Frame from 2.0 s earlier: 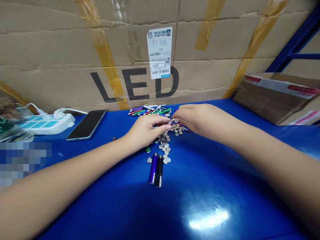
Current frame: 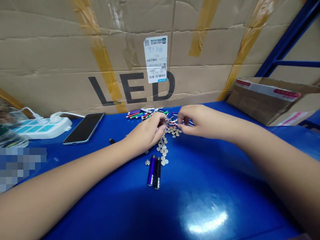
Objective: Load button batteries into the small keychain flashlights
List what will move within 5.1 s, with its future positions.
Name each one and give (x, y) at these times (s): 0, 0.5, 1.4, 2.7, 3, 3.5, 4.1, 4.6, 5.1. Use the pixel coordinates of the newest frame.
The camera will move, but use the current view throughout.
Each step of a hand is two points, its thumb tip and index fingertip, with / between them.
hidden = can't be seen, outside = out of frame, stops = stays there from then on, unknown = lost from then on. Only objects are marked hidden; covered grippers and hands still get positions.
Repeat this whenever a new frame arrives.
red keychain flashlight: (164, 122) (162, 120) (159, 121) (157, 122) (159, 121) (158, 111) (168, 109) (163, 116) (171, 118)
red carabiner clip: (176, 125) (170, 116) (169, 124) (169, 114) (169, 114) (175, 110) (171, 101) (168, 110) hidden
green keychain flashlight: (146, 152) (146, 152) (146, 152) (146, 152) (146, 152) (146, 152) (146, 152) (146, 152) (146, 143)
left hand: (164, 125)/(166, 121) (168, 123)/(167, 117) (169, 124)/(166, 119) (166, 120)/(169, 119) (166, 120)/(167, 120) (154, 114)/(156, 111) (144, 126)/(138, 127) (139, 125)/(140, 127) (143, 143)/(147, 143)
right hand: (181, 126)/(180, 126) (170, 113)/(172, 109) (166, 120)/(169, 115) (170, 119)/(175, 119) (170, 120)/(175, 122) (174, 114)/(175, 120) (170, 105)/(168, 112) (167, 107)/(165, 109) (175, 138)/(172, 136)

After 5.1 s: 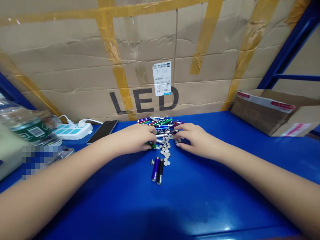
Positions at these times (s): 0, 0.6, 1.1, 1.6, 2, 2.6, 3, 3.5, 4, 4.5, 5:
green keychain flashlight: (153, 145) (154, 142) (157, 143) (161, 145) (160, 145) (160, 145) (159, 144) (160, 145) (161, 145) (159, 141) (160, 142)
left hand: (150, 147)/(153, 146) (159, 143)/(159, 140) (160, 146)/(163, 139) (162, 148)/(167, 143) (160, 146)/(165, 142) (161, 147)/(165, 142) (160, 147)/(163, 141) (161, 148)/(165, 142) (160, 148)/(164, 142) (158, 144)/(161, 138) (160, 146)/(163, 139)
right hand: (178, 144)/(176, 142) (182, 142)/(179, 142) (177, 138)/(176, 139) (169, 141)/(168, 145) (170, 145)/(168, 148) (169, 147)/(166, 147) (172, 154)/(170, 155) (172, 147)/(171, 149) (169, 143)/(167, 146) (173, 147)/(170, 146) (172, 140)/(171, 143)

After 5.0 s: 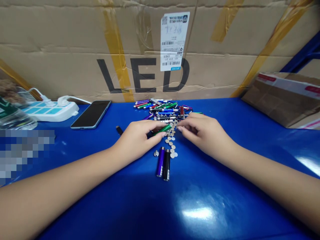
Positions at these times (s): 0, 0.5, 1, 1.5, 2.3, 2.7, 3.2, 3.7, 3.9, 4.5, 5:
green keychain flashlight: (165, 129) (164, 127) (165, 128) (166, 130) (167, 134) (166, 131) (162, 121) (160, 114) (161, 115) (163, 119) (166, 124)
left hand: (165, 134)/(169, 125) (165, 132)/(169, 124) (164, 132)/(168, 124) (166, 134)/(170, 127) (167, 138)/(172, 130) (165, 135)/(171, 128) (163, 125)/(164, 117) (159, 119)/(159, 110) (161, 120)/(161, 111) (163, 124)/(164, 115) (165, 129)/(169, 122)
right hand: (180, 127)/(177, 130) (176, 128)/(169, 127) (176, 139)/(173, 139) (176, 137)/(175, 141) (179, 129)/(179, 131) (178, 128)/(172, 132) (180, 128)/(174, 127) (156, 152)/(152, 136) (157, 150)/(152, 134) (168, 135)/(162, 137) (181, 116)/(181, 119)

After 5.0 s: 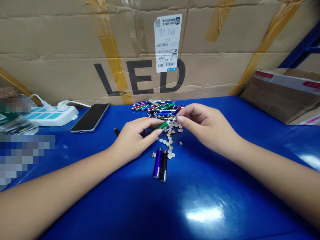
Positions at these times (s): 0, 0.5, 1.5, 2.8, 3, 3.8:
green keychain flashlight: (162, 125) (161, 129) (161, 128) (167, 132) (168, 132) (161, 129)
silver flashlight end cap with ring: (175, 119) (172, 126) (168, 127) (171, 132) (172, 132) (172, 127)
left hand: (161, 130)/(165, 123) (161, 133)/(166, 125) (159, 126)/(164, 124) (163, 137)/(168, 134) (162, 138)/(168, 137) (164, 133)/(168, 127)
right hand: (176, 117)/(177, 119) (173, 128)/(173, 129) (171, 129)/(169, 132) (171, 129)/(179, 141) (170, 128)/(174, 142) (172, 127)/(177, 137)

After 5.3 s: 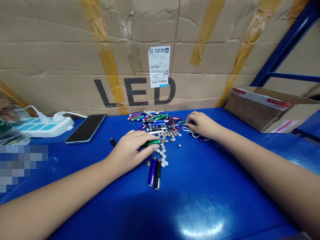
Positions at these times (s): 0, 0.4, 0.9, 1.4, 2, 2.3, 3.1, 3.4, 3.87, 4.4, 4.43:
green keychain flashlight: (153, 142) (151, 140) (147, 141) (147, 141) (150, 141) (151, 140) (153, 137) (153, 137) (140, 121) (152, 114) (152, 114)
green carabiner clip: (186, 124) (167, 128) (160, 139) (164, 134) (163, 130) (161, 131) (160, 133) (161, 133) (154, 120) (161, 116) (161, 116)
silver flashlight end cap with ring: (162, 141) (160, 138) (155, 137) (156, 136) (158, 137) (159, 137) hidden hidden hidden hidden hidden
left hand: (158, 145)/(159, 140) (156, 141)/(157, 138) (156, 140)/(151, 147) (157, 139)/(153, 147) (158, 140)/(157, 149) (158, 141)/(160, 146) (156, 139)/(159, 144) (157, 139)/(159, 138) (143, 124)/(146, 118) (151, 113)/(156, 111) (151, 113)/(156, 111)
right hand: (188, 124)/(186, 126) (173, 131)/(172, 132) (160, 148)/(161, 145) (166, 137)/(171, 137) (165, 136)/(170, 135) (164, 136)/(170, 135) (162, 138)/(167, 136) (165, 141)/(167, 140) (174, 124)/(181, 135) (176, 132)/(178, 138) (176, 132)/(178, 137)

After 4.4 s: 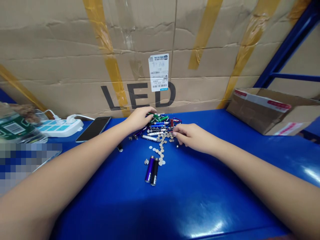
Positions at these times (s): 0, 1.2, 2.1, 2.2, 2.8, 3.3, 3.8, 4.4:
blue keychain flashlight: hidden hidden (145, 118) (145, 118) (138, 123) (140, 124) hidden hidden
right hand: (174, 133)/(176, 139) (174, 141)/(173, 144) (174, 143)/(173, 145) stops

